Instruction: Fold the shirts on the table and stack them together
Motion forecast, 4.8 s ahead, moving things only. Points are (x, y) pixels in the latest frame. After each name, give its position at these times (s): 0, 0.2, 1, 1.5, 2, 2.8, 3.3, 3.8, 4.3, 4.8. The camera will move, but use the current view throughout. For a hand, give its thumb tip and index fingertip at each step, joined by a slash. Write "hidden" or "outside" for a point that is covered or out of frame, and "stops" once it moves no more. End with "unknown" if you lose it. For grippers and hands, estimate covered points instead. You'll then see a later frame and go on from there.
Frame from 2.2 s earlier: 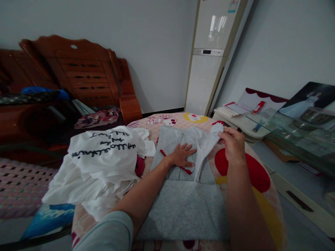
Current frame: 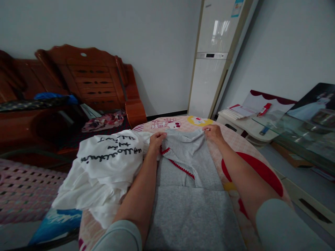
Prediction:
left hand: (166, 137)/(166, 136) (164, 136)/(164, 133) (155, 137)/(156, 136) (155, 137)/(156, 137) (157, 136)/(157, 137) (157, 137)/(158, 136) stops

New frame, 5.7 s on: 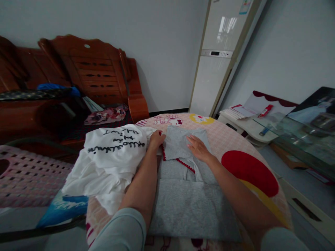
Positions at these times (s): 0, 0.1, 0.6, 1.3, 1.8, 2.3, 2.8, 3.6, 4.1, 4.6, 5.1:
left hand: (163, 136)/(162, 132) (163, 138)/(162, 132) (171, 131)/(172, 123) (180, 144)/(179, 145) (183, 154)/(185, 139) (184, 160)/(188, 139) (183, 153)/(186, 146) (185, 145)/(190, 139) (190, 148)/(192, 141) (187, 170)/(188, 168) (175, 191)/(176, 184)
right hand: (187, 145)/(185, 138) (186, 151)/(184, 143) (176, 164)/(176, 152) (199, 145)/(201, 149) (200, 145)/(201, 140) (200, 147)/(200, 142) (188, 156)/(189, 158) (175, 164)/(177, 167) (192, 154)/(191, 154) (204, 190)/(200, 179) (209, 193)/(216, 192)

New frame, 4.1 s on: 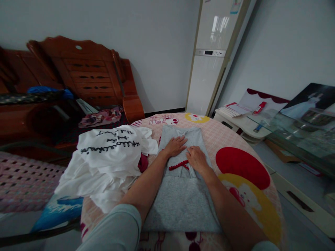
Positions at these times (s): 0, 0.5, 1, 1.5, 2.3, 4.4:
grey shirt with red trim: (182, 177) (185, 173) (185, 175) (186, 170) (185, 152) (184, 154)
left hand: (185, 147)/(187, 140) (181, 167)/(183, 166) (170, 189)/(171, 181) (167, 169)/(170, 168) (167, 127)/(171, 125) unknown
right hand: (187, 152)/(186, 152) (198, 187)/(194, 176) (203, 189)/(209, 188) (211, 171)/(214, 175) (203, 129)/(199, 127) (195, 130)/(198, 128)

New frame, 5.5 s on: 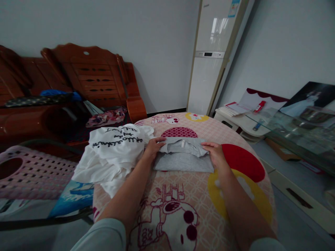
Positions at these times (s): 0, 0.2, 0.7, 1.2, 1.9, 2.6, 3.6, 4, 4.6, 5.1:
grey shirt with red trim: (183, 153) (184, 154) (183, 154) (184, 154) (184, 155) (186, 155) (235, 151) stops
left hand: (166, 143)/(166, 140) (164, 148)/(166, 143) (184, 152)/(184, 141) (185, 154)/(186, 143) (184, 155)/(186, 145) (172, 144)/(175, 139) (168, 143)/(171, 139) (169, 144)/(173, 140) (171, 146)/(175, 145) (172, 147)/(176, 145)
right hand: (203, 146)/(202, 144) (204, 151)/(202, 147) (190, 150)/(189, 142) (188, 154)/(188, 144) (191, 143)/(188, 142) (184, 144)/(188, 142) (247, 148)/(248, 148) (238, 144)/(240, 140) (231, 146)/(233, 144) (248, 151)/(254, 153)

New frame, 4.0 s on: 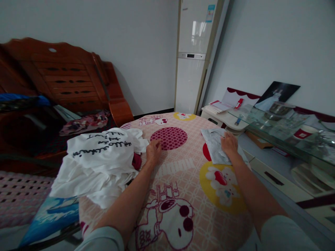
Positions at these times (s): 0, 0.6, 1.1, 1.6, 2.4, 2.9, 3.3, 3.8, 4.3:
white shirt with black lettering: (103, 147) (103, 147) (103, 147) (103, 147) (103, 147) (103, 147) (103, 151) (106, 147) (140, 140)
left hand: (159, 145)/(163, 141) (162, 147)/(166, 145) (162, 147)/(166, 145) (163, 148)/(166, 146) (164, 151)/(168, 148) (150, 139)/(151, 136) (121, 143)/(123, 141) (112, 131)/(112, 131) (172, 139)/(174, 139)
right hand: (223, 138)/(224, 135) (217, 141)/(219, 139) (232, 144)/(237, 145) (235, 141)/(237, 140) (192, 148)/(191, 144) (191, 149)/(190, 145) (192, 150)/(190, 145) (192, 150)/(190, 146) (184, 152)/(181, 147)

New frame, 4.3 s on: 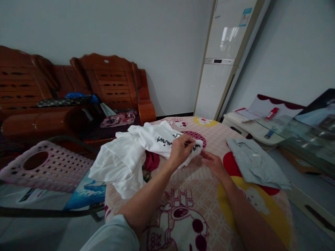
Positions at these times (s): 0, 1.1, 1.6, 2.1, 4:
white shirt with black lettering: (165, 139) (197, 149) (190, 146) (189, 146) (194, 147)
left hand: (192, 143)/(194, 143) (183, 156)/(187, 152) unknown
right hand: (202, 159)/(200, 153) (228, 150)/(227, 150) (215, 154)/(213, 152) (211, 157)/(213, 163) (219, 149)/(218, 146)

